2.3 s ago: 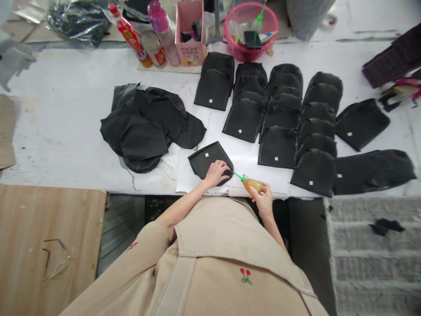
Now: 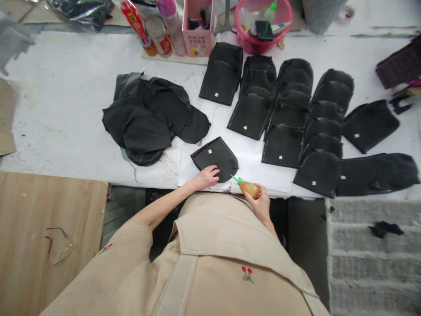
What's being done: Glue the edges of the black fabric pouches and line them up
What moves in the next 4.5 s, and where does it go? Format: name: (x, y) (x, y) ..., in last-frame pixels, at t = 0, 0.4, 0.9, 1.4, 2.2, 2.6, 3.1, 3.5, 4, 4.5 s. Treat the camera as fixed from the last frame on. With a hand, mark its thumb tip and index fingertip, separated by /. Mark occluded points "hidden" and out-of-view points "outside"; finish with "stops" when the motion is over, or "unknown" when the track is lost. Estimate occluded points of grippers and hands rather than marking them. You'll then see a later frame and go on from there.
amber glue bottle with green nozzle: (248, 188) (246, 190) (246, 191) (246, 190) (243, 192) (242, 191) (242, 191) (246, 191) (248, 191) (257, 189)
left hand: (216, 180)/(216, 181) (219, 182)/(217, 181) (222, 181)/(222, 178) (224, 177)/(226, 174) (221, 177)/(226, 173) (220, 176)/(226, 173) (220, 176)/(226, 174) (220, 176)/(227, 174) (221, 176)/(227, 173) (229, 175)/(233, 169)
right hand: (246, 192)/(253, 185) (245, 193)/(252, 186) (244, 195)/(250, 187) (244, 193)/(251, 186) (240, 196)/(246, 188) (239, 195)/(245, 187) (239, 195)/(245, 186) (243, 195)/(249, 187) (244, 194)/(251, 187) (253, 193)/(262, 187)

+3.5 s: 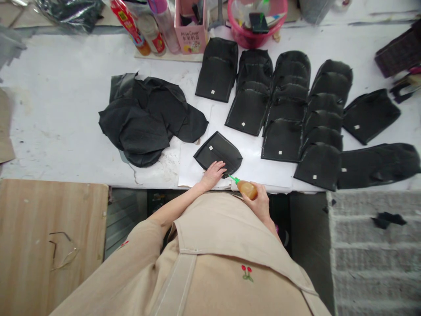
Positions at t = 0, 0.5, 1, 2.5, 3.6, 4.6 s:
amber glue bottle with green nozzle: (246, 188) (248, 188) (257, 185) (251, 186) (243, 187) (238, 188)
left hand: (220, 174)/(226, 171) (221, 174)/(226, 171) (229, 173)/(232, 166) (231, 173)/(233, 164) (228, 170)/(233, 164) (204, 166)/(205, 165)
right hand: (244, 192)/(249, 183) (245, 191)/(251, 184) (253, 190)/(262, 183) (249, 189)/(256, 182) (239, 190)/(247, 183) (235, 192)/(243, 184)

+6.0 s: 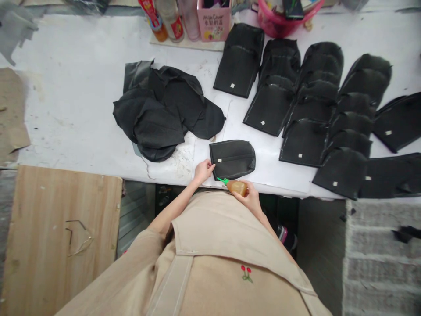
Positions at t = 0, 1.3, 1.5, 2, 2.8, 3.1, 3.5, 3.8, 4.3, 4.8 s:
amber glue bottle with green nozzle: (236, 187) (282, 188) (301, 193) (339, 212) (347, 213) (352, 212) (358, 207) (369, 199) (356, 161) (269, 140)
black fabric pouch with white sticker: (232, 159) (234, 162) (244, 164) (308, 160) (308, 166) (304, 169) (300, 169) stops
left hand: (214, 166)/(212, 168) (221, 169)/(220, 163) (234, 170)/(235, 159) (301, 173)/(298, 160) (306, 187)/(300, 180) (303, 192)/(300, 190) (302, 208)/(298, 205) (309, 202)/(298, 197) (285, 142)/(299, 155) (267, 177)/(253, 181)
right hand: (234, 192)/(239, 182) (291, 191)/(279, 185) (310, 199)/(297, 190) (350, 222)/(333, 206) (358, 220)/(341, 208) (366, 219)/(347, 206) (374, 215)/(352, 202) (390, 205)/(361, 193) (380, 167)/(349, 157) (281, 141)/(265, 142)

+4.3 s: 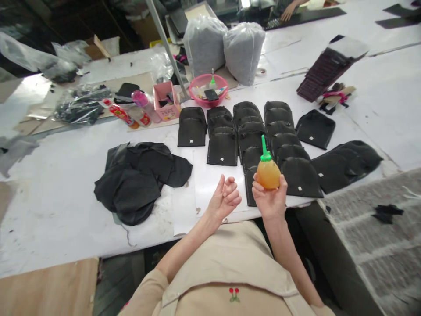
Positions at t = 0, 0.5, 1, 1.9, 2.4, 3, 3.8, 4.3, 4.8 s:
amber glue bottle with green nozzle: (268, 172) (214, 175) (217, 189) (207, 180) (191, 191) (178, 190) (184, 165) (188, 145) (213, 191)
black fabric pouch with loose flap: (176, 170) (176, 170) (174, 168) (145, 184) (140, 193) (136, 185) (164, 202) (182, 213) (185, 205)
left hand: (223, 173)/(232, 181) (221, 205)/(214, 213) (187, 182)/(185, 171) (143, 199)/(150, 192) (149, 191)/(148, 192) (120, 173)/(124, 173) unknown
right hand: (280, 172)/(265, 170) (219, 174)/(214, 177) (219, 191)/(218, 187) (210, 178)/(209, 178) (192, 189)/(195, 188) (180, 188)/(183, 188) unknown

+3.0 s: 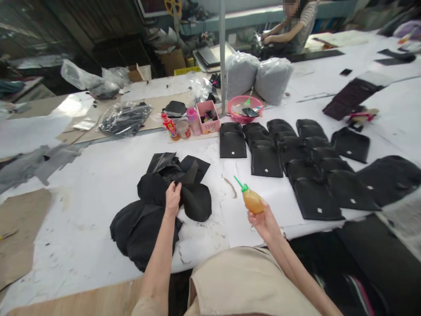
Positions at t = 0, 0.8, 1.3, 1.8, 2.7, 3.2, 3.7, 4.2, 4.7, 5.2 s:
amber glue bottle with green nozzle: (252, 200) (268, 175) (279, 156) (279, 203) (273, 208) (273, 208) (273, 207) (273, 207) (289, 202) (293, 205)
black fabric pouch with loose flap: (188, 196) (217, 214) (237, 227) (234, 219) (226, 212) (227, 210) (228, 209) (224, 204) (239, 214) (241, 210)

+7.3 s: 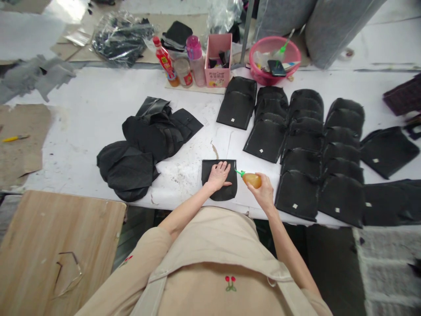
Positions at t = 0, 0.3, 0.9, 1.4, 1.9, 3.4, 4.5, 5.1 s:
amber glue bottle with green nozzle: (252, 179) (251, 183) (254, 193) (254, 200) (254, 204) (254, 206) stops
left hand: (230, 183)/(230, 165) (230, 182)/(230, 165) (230, 183)/(230, 165) (230, 182)/(230, 165) (228, 195)/(231, 185) (228, 194)/(231, 184) (236, 185)/(236, 175) (236, 185)/(236, 175)
right hand: (248, 180)/(254, 175) (249, 184)/(254, 178) (251, 194)/(256, 188) (251, 202)/(257, 195) (251, 206)/(257, 199) (252, 211)/(256, 201) (255, 208)/(262, 200) (254, 209)/(262, 202)

